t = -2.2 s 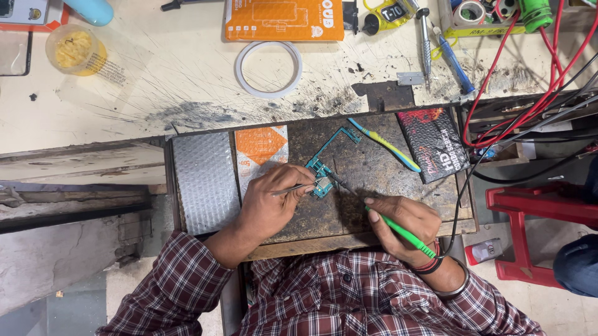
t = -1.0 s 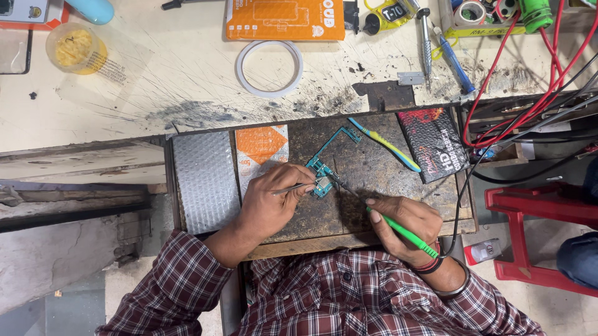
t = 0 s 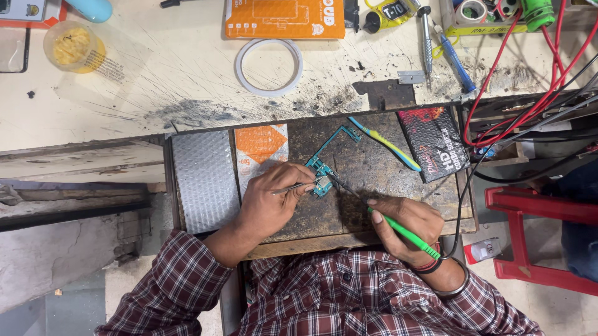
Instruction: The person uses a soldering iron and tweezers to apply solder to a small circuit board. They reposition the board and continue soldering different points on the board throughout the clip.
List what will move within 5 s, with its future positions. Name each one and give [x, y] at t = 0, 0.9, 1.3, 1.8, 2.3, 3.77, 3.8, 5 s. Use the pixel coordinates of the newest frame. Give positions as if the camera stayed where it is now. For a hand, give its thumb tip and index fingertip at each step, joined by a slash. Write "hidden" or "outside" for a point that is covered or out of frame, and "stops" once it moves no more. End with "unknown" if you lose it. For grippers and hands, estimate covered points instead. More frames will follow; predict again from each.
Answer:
green soldering iron: [384, 217] [386, 216] [387, 216] [388, 216] [389, 217] [410, 217] [411, 216] [423, 218]
metal tweezers: [293, 187] [295, 186] [294, 186] [295, 187] [295, 187] [287, 212] stops
left hand: [311, 187]/[306, 181] [312, 187]/[308, 181] [312, 187]/[308, 181] [313, 187]/[307, 182] [312, 187]/[307, 182] [291, 174]/[291, 155] [292, 173]/[293, 158] [311, 168]/[309, 155]
right hand: [374, 208]/[375, 205] [377, 206]/[377, 201] [378, 207]/[379, 203] [379, 207]/[380, 204] [380, 207]/[380, 203] [409, 210]/[408, 205] [409, 210]/[408, 205] [421, 212]/[417, 204]

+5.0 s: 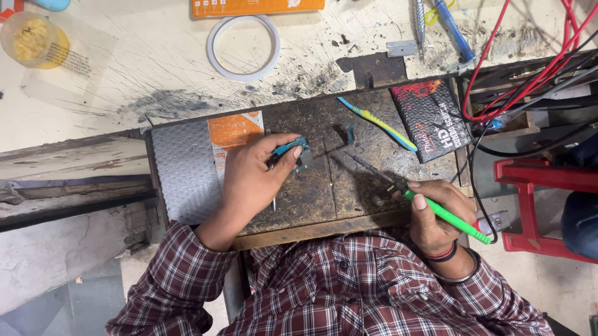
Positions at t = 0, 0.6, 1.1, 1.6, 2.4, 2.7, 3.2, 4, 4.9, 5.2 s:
green soldering iron: [419, 199] [396, 200] [385, 202] [382, 201] [409, 194] [407, 192] [403, 190] stops
teal circuit board: [301, 147] [299, 148] [300, 151] [300, 151] [302, 130] [305, 142] [304, 153] [315, 170] [309, 137] [311, 134]
left hand: [300, 153]/[298, 139] [301, 155]/[298, 138] [302, 157]/[300, 141] [302, 156]/[299, 141] [306, 168]/[313, 161] [307, 164]/[311, 141] [306, 159]/[294, 137] [312, 162]/[303, 140] [298, 146]/[290, 136] [299, 138]/[291, 131]
right hand: [416, 192]/[413, 184] [384, 190]/[387, 181] [375, 193]/[378, 185] [373, 193]/[376, 185] [414, 194]/[413, 182] [410, 190]/[410, 180] [403, 187]/[403, 176] [395, 184]/[395, 177] stops

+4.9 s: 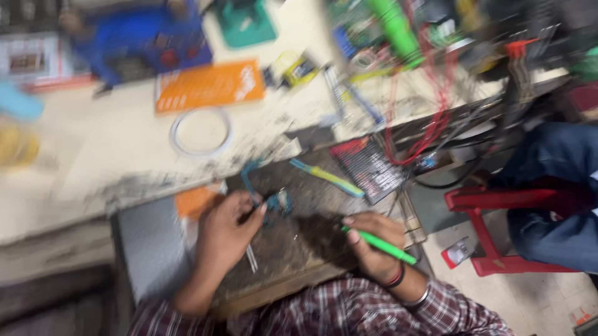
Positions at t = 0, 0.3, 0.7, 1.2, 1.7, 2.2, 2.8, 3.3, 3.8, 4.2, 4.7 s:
green soldering iron: [359, 233] [359, 236] [356, 241] [340, 240] [339, 239] [339, 241] [339, 246] stops
left hand: [262, 210]/[254, 202] [262, 203]/[254, 198] [272, 206]/[263, 201] [273, 207]/[266, 204] [273, 207]/[265, 204] [275, 209]/[267, 202] stops
right hand: [351, 230]/[350, 222] [353, 231]/[351, 222] [351, 235]/[353, 227] [336, 236]/[337, 227] [334, 236]/[334, 225] [333, 237]/[334, 227] [332, 243]/[332, 232] [330, 246]/[329, 234] [328, 248]/[329, 235] stops

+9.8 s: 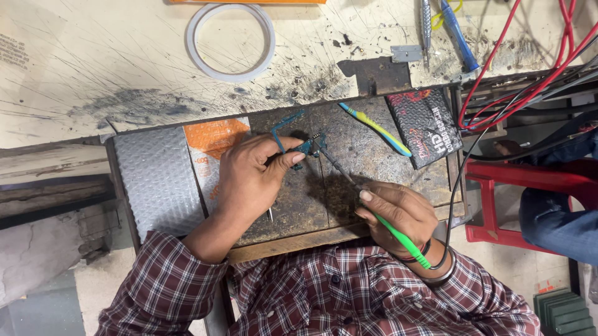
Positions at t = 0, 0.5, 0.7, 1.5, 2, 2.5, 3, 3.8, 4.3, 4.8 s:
right hand: [353, 208]/[365, 192] [354, 207]/[365, 193] [356, 208]/[366, 193] [370, 202]/[376, 189] [371, 200]/[377, 189] [364, 202]/[371, 191] [363, 203]/[371, 190] [360, 205]/[371, 191] [365, 204]/[377, 186] [365, 204]/[377, 186]

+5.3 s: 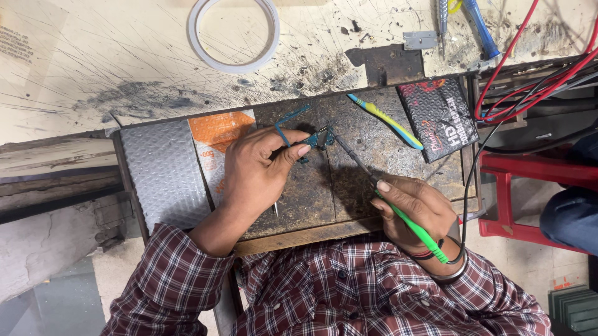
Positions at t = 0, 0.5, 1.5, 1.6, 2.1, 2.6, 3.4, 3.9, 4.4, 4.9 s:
green soldering iron: [386, 200] [388, 199] [413, 196] [414, 196] [415, 200] [409, 207] [411, 205] [406, 199] [402, 198] [405, 188]
teal circuit board: [313, 139] [313, 139] [316, 150] [319, 157] [321, 173] [317, 165] stops
left hand: [309, 148]/[305, 137] [309, 148]/[306, 136] [313, 157]/[306, 135] [314, 167]/[307, 138] [316, 172]/[309, 137] [311, 156]/[312, 138] [297, 162]/[303, 149] [263, 170]/[247, 158] [260, 179]/[254, 153] [104, 106]/[50, 82]
right hand: [369, 200]/[381, 184] [373, 197]/[384, 181] [409, 195]/[412, 181] [409, 195]/[414, 180] [412, 200]/[415, 186] [399, 198]/[401, 191] [404, 198]/[403, 191] [400, 191]/[399, 182] [395, 190]/[395, 182] [398, 178]/[397, 171]

